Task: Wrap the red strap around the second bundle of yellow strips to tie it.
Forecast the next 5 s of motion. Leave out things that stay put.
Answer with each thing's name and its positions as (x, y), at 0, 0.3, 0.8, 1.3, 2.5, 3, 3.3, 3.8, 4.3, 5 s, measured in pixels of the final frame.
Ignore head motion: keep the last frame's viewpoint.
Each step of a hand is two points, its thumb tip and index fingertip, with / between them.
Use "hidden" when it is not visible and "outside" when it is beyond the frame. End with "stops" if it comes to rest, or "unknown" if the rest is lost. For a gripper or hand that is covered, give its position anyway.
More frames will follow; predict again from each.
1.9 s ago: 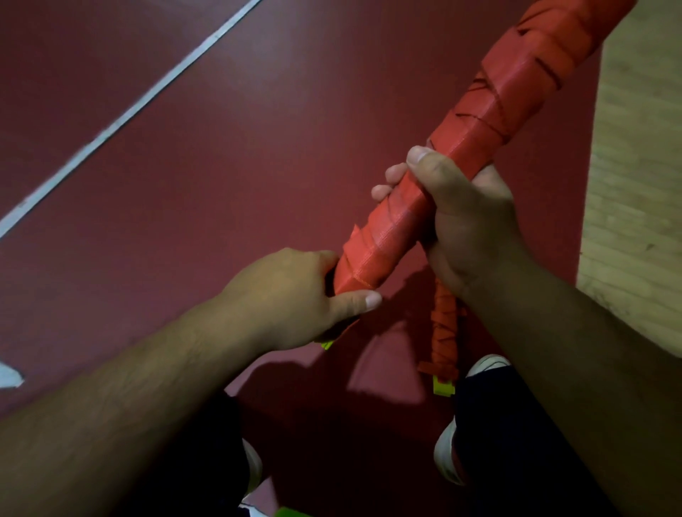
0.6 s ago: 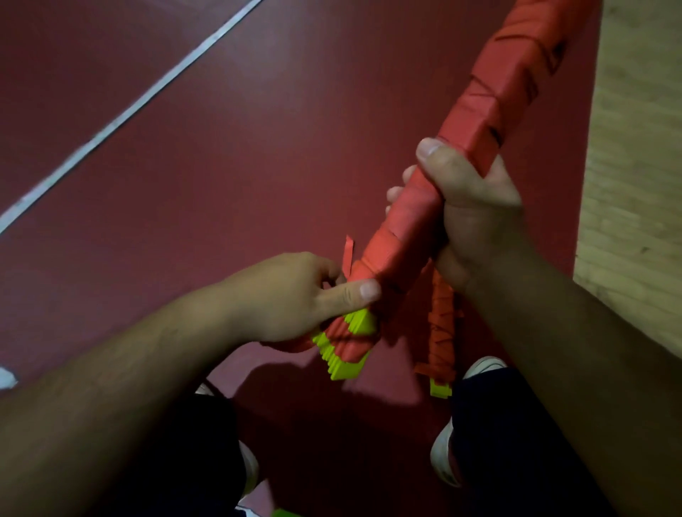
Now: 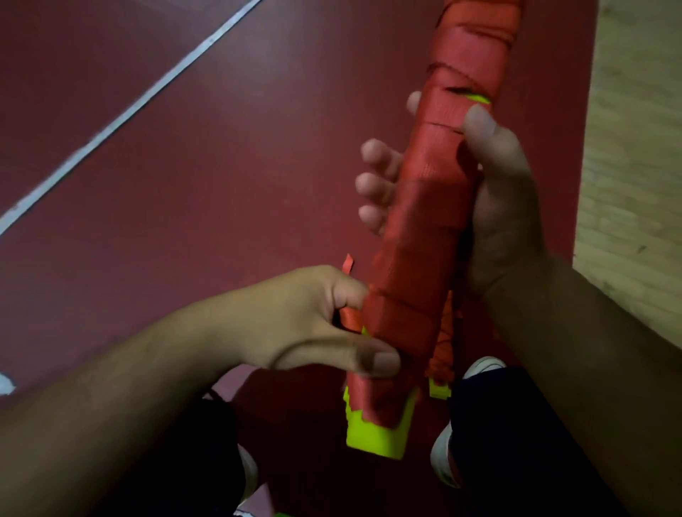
bundle of yellow strips wrapped in red strap: (448, 144) (448, 142) (446, 154) (445, 157) (423, 171) (390, 206) (376, 221) (390, 210) (379, 223) (374, 233)
left hand: (383, 358)/(385, 360) (390, 332)/(352, 336) (411, 369)/(377, 366) (408, 347)/(343, 333) (418, 303)/(375, 337) unknown
right hand: (439, 123)/(394, 114) (392, 177)/(407, 166) (429, 127)/(399, 134) (398, 150)/(419, 159) (446, 137)/(425, 181) unknown

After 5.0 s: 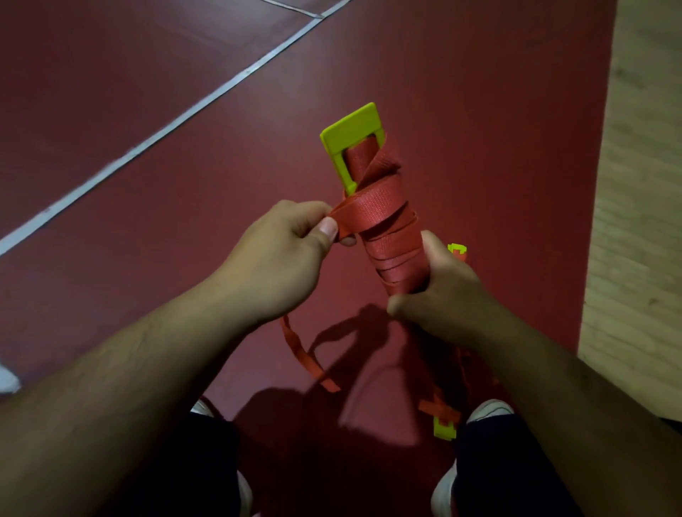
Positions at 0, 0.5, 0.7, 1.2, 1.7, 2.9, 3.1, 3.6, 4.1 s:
bundle of yellow strips wrapped in red strap: (405, 272) (409, 277) (398, 290) (395, 290) (374, 267) (388, 280) stops
left hand: (331, 218)/(354, 249) (356, 184)/(360, 225) (389, 249)/(392, 226) (377, 238)/(392, 256) (344, 158)/(329, 197) (317, 169)/(354, 214) (329, 179)/(369, 203) (349, 201)/(370, 243) (345, 223)/(368, 283)
right hand: (388, 302)/(397, 262) (397, 317)/(384, 270) (386, 337)/(363, 296) (418, 360)/(381, 334) (344, 320)/(360, 258) (390, 336)/(365, 310) (391, 336)/(364, 306) (399, 349)/(361, 320) (402, 358)/(350, 315)

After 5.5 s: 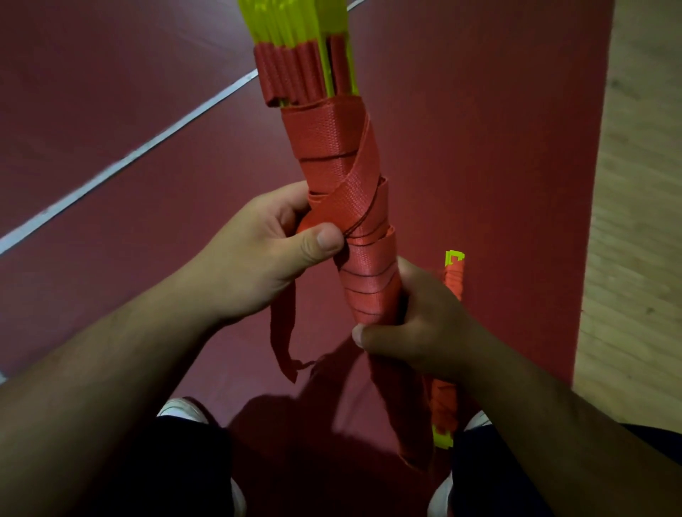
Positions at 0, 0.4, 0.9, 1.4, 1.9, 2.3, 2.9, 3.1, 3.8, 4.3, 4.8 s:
bundle of yellow strips wrapped in red strap: (371, 282) (375, 282) (374, 283) (361, 267) (370, 275) (368, 282) (371, 283) (371, 285) (368, 282) (371, 287) (344, 259)
left hand: (336, 233)/(365, 226) (361, 223)/(377, 234) (359, 238)/(380, 226) (363, 190)/(351, 213) (356, 215)/(364, 209) (360, 244)/(364, 224) (368, 237)/(368, 226) (360, 239)/(369, 226) (354, 238)/(370, 238) (375, 242)/(359, 282) (318, 172)/(308, 218)
right hand: (354, 331)/(353, 290) (358, 337)/(355, 294) (363, 356)/(354, 318) (344, 336)/(335, 279) (361, 326)/(362, 295) (358, 330)/(358, 304) (359, 334)/(360, 311) (356, 336)/(356, 313) (356, 332)/(355, 312) (372, 370)/(336, 333) (342, 323)/(349, 268)

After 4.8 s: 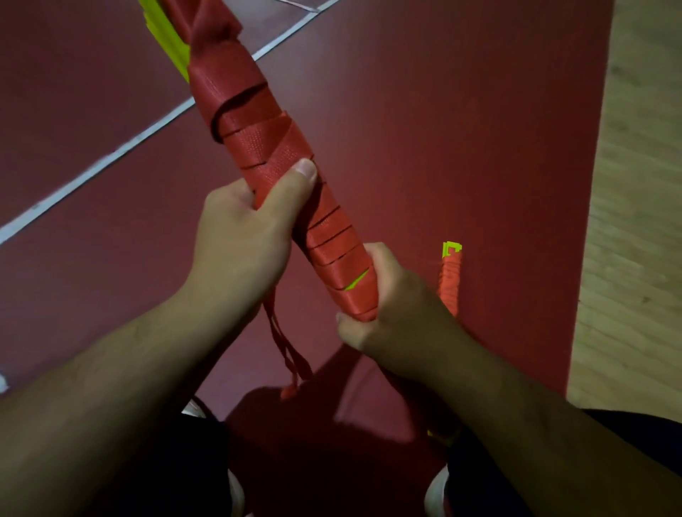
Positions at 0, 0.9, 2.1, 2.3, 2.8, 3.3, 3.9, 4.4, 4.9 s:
bundle of yellow strips wrapped in red strap: (336, 250) (345, 247) (354, 246) (354, 245) (358, 246) (343, 241) (361, 236) (325, 232) (346, 229)
left hand: (306, 160)/(297, 208) (315, 161)/(306, 178) (318, 187)/(325, 230) (317, 182)/(323, 226) (317, 182)/(334, 231) (319, 185)/(333, 208) (339, 203)/(355, 204) (316, 157)/(293, 222) (336, 186)/(320, 212)
right hand: (335, 316)/(342, 260) (340, 328)/(329, 285) (360, 321)/(335, 307) (355, 317)/(335, 301) (359, 322)/(333, 306) (347, 296)/(330, 277) (343, 322)/(344, 287) (320, 304)/(332, 277) (341, 302)/(351, 280)

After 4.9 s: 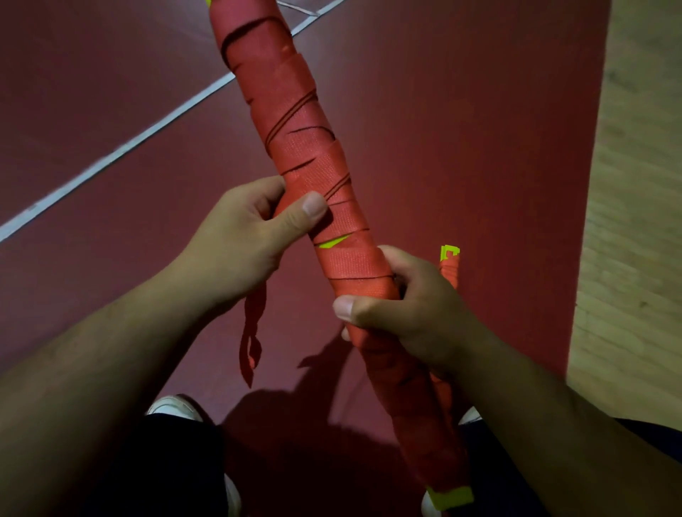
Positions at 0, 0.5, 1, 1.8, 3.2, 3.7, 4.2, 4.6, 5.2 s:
bundle of yellow strips wrapped in red strap: (343, 235) (337, 232) (305, 213) (306, 211) (339, 192) (339, 186) (324, 190) (307, 188) (325, 195)
left hand: (333, 192)/(318, 218) (326, 223)/(350, 221) (299, 157)/(277, 209) (288, 167)/(278, 210) (324, 209)/(336, 181) (304, 191)/(301, 226) (304, 189)/(322, 216) (303, 184)/(308, 228) (293, 194)/(319, 231)
right hand: (338, 307)/(348, 285) (346, 327)/(330, 302) (321, 320)/(341, 265) (319, 314)/(337, 280) (351, 308)/(358, 279) (355, 298)/(362, 266) (351, 333)/(344, 306) (327, 313)/(354, 280) (340, 319)/(334, 304)

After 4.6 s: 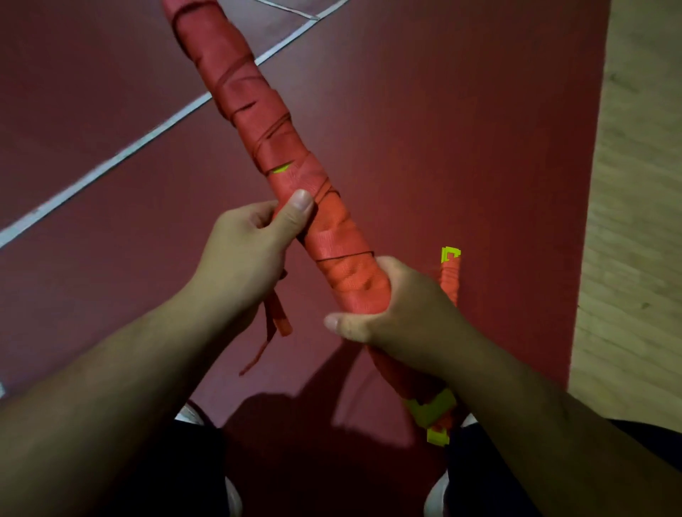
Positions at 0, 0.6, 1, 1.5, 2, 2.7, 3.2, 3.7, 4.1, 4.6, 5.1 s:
bundle of yellow strips wrapped in red strap: (307, 192) (324, 199) (309, 191) (315, 185) (310, 189) (311, 190) (328, 180) (301, 163) (286, 150) (278, 164) (292, 157)
left hand: (303, 187)/(308, 231) (292, 198)/(319, 234) (305, 186)/(301, 217) (302, 185)/(320, 204) (305, 188)/(325, 224) (336, 205)/(332, 225) (324, 207)/(334, 205) (348, 190)/(323, 210) (345, 208)/(341, 181) (334, 203)/(319, 203) (341, 188)/(324, 201)
right hand: (327, 317)/(354, 283) (340, 323)/(334, 308) (346, 320)/(355, 289) (349, 316)/(355, 297) (340, 323)/(349, 302) (316, 324)/(342, 283) (336, 324)/(346, 294) (321, 308)/(346, 265) (316, 341)/(325, 310) (314, 336)/(333, 296) (300, 359)/(326, 324)

